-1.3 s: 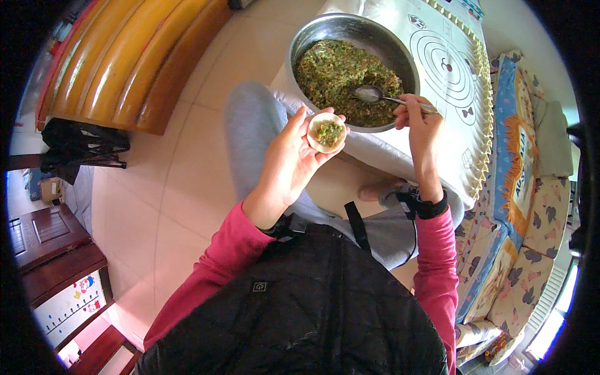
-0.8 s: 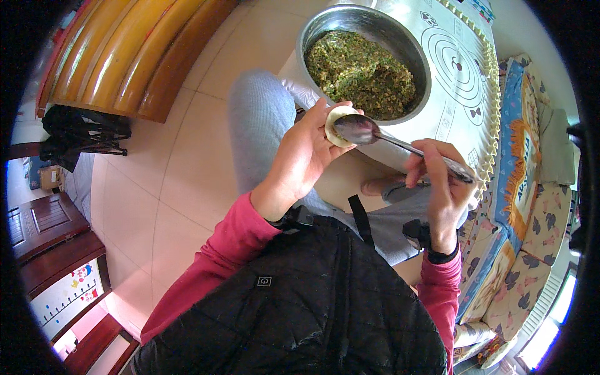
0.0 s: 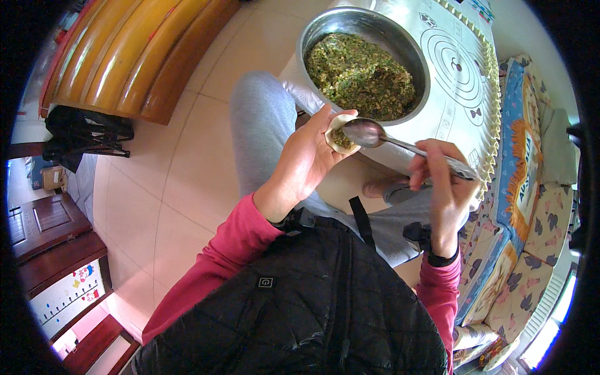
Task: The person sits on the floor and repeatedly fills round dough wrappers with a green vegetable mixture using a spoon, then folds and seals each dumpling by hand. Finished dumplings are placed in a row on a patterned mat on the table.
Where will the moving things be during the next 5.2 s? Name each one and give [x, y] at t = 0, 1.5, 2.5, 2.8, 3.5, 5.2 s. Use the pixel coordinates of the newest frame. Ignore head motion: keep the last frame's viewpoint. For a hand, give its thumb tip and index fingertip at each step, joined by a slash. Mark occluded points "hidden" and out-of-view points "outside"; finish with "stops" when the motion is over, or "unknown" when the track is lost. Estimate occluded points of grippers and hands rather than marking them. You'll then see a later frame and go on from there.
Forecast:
metal spoon: [405, 145] [385, 120] stops
dumpling wrapper with green filling: [342, 135] [368, 154] [381, 163] [382, 166] [394, 169] [371, 217]
left hand: [323, 105]/[354, 112] [380, 169]/[386, 133] [362, 157]/[388, 143] [385, 190]/[388, 120] [366, 156]/[401, 141] [341, 186]/[373, 193]
right hand: [438, 147]/[425, 143] [383, 157]/[393, 147] [380, 171]/[381, 148] [405, 159]/[394, 147] [429, 171]/[413, 117] [372, 194]/[355, 190]

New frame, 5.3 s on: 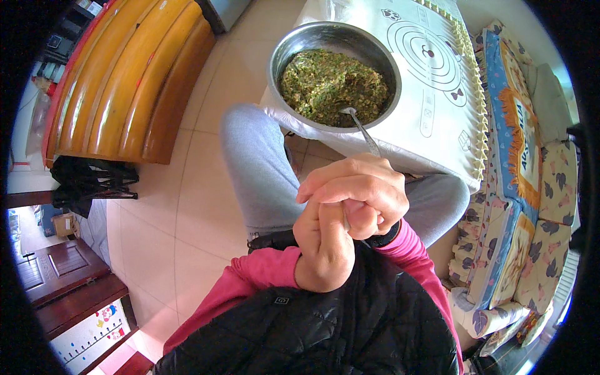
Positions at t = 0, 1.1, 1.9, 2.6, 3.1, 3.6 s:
dumpling wrapper with green filling: [346, 217] [346, 166] [393, 139] [468, 60] [465, 58] hidden
left hand: [315, 197]/[350, 197] [305, 131]/[358, 120] [384, 134]/[385, 110] [253, 120]/[261, 110] [255, 116]/[264, 114] [249, 124]/[245, 107]
right hand: [339, 198]/[321, 196] [367, 175]/[366, 152] [411, 146]/[415, 138] [472, 62]/[473, 62] [468, 62]/[468, 61] [481, 55]/[480, 50]

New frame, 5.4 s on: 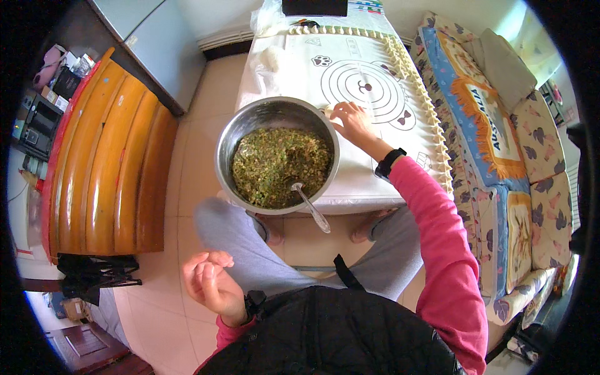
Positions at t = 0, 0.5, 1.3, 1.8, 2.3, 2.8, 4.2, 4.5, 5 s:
metal spoon: [307, 202] [307, 202] [307, 202] [299, 175] [297, 186] [314, 166] [319, 165] [317, 178] [301, 231]
round dumpling wrapper: [331, 112] [358, 95] [316, 228] [259, 242] [251, 244] [248, 236] [247, 225] [258, 217] [266, 216]
left hand: [205, 269]/[199, 252] [214, 267]/[210, 251] [317, 224]/[329, 214] [259, 242]/[266, 232] [246, 236]/[260, 228] [234, 230]/[248, 216] [230, 220]/[245, 208] [238, 210]/[258, 199] [243, 206]/[269, 198]
right hand: [334, 121]/[336, 119] [369, 90]/[365, 91] [348, 193]/[334, 173] [307, 181]/[303, 175] [305, 182]/[299, 181] [330, 155]/[320, 161] [337, 154]/[327, 157] [343, 179]/[332, 177] [332, 252]/[318, 248]

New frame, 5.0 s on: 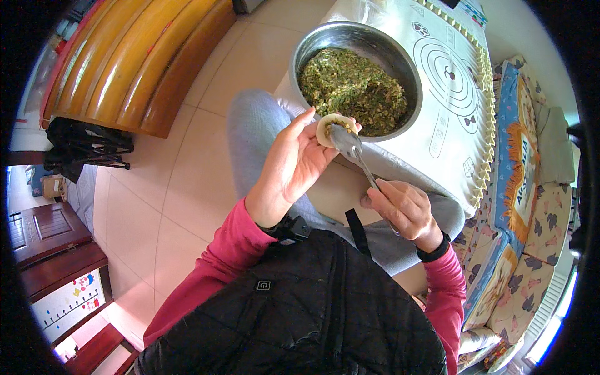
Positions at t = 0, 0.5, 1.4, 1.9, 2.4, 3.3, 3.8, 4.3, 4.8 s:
metal spoon: [363, 165] [423, 137] [394, 149] [390, 141] [414, 120] [410, 114] [423, 113] [405, 112] [422, 118]
round dumpling wrapper: [336, 130] [334, 127] [341, 118] [341, 110] [339, 89] [343, 88] [344, 89] [354, 106] [353, 109]
left hand: [312, 108]/[343, 115] [312, 105]/[340, 107] [319, 94]/[344, 99] [325, 95]/[343, 96] [322, 78]/[337, 76] [328, 75]/[341, 74] [330, 76]/[344, 76] [341, 85]/[359, 88] [336, 88]/[356, 92]
right hand: [379, 202]/[376, 190] [441, 160]/[432, 148] [409, 181]/[406, 166] [406, 174]/[400, 160] [424, 151]/[422, 132] [419, 146]/[419, 129] [434, 138]/[433, 123] [424, 127]/[418, 116] [439, 138]/[434, 125]

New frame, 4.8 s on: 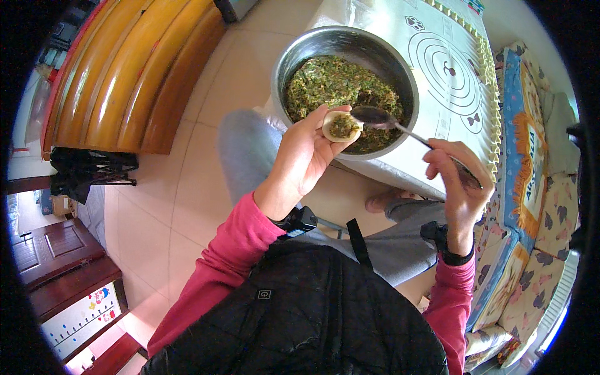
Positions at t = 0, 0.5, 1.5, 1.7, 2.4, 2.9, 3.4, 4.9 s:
metal spoon: [414, 136] [397, 155] [423, 151] [398, 166] [371, 151] [370, 163] [366, 183] [366, 183]
round dumpling wrapper: [341, 127] [346, 136] [333, 135] [335, 138] [330, 137] [350, 171] [346, 195] [360, 202]
left hand: [321, 105]/[344, 107] [319, 108]/[344, 114] [302, 109]/[336, 114] [305, 113]/[339, 116] [295, 113]/[333, 115] [314, 133]/[362, 147] [322, 156]/[372, 163] [331, 192]/[352, 179]
right hand: [434, 157]/[428, 142] [425, 177]/[422, 161] [440, 176]/[436, 163] [428, 180]/[420, 168] [383, 170]/[379, 155] [374, 188]/[373, 181] [367, 192]/[371, 182] [361, 216]/[373, 185]

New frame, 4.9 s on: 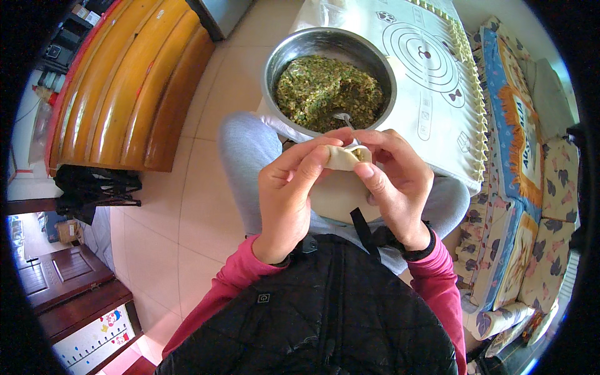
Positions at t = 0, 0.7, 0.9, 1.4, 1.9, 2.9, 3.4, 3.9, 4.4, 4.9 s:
round dumpling wrapper: [347, 157] [357, 161] [356, 163] [358, 166] [355, 163] [353, 209] [354, 230] [352, 210] [330, 156] [342, 172]
left hand: [319, 151]/[337, 140] [363, 191]/[345, 124] [356, 181]/[356, 129] [334, 169]/[356, 137] [319, 153]/[357, 138] [335, 190]/[361, 185] [341, 211]/[370, 215] [331, 188]/[363, 181] [284, 129]/[334, 115] [301, 137]/[339, 117]
right hand: [349, 169]/[355, 141] [390, 142]/[375, 141] [388, 145]/[374, 143] [382, 152]/[370, 146] [381, 141]/[366, 111] [343, 187]/[323, 181] [334, 215]/[320, 203] [352, 202]/[327, 180] [348, 168]/[355, 130] [351, 179]/[349, 156]

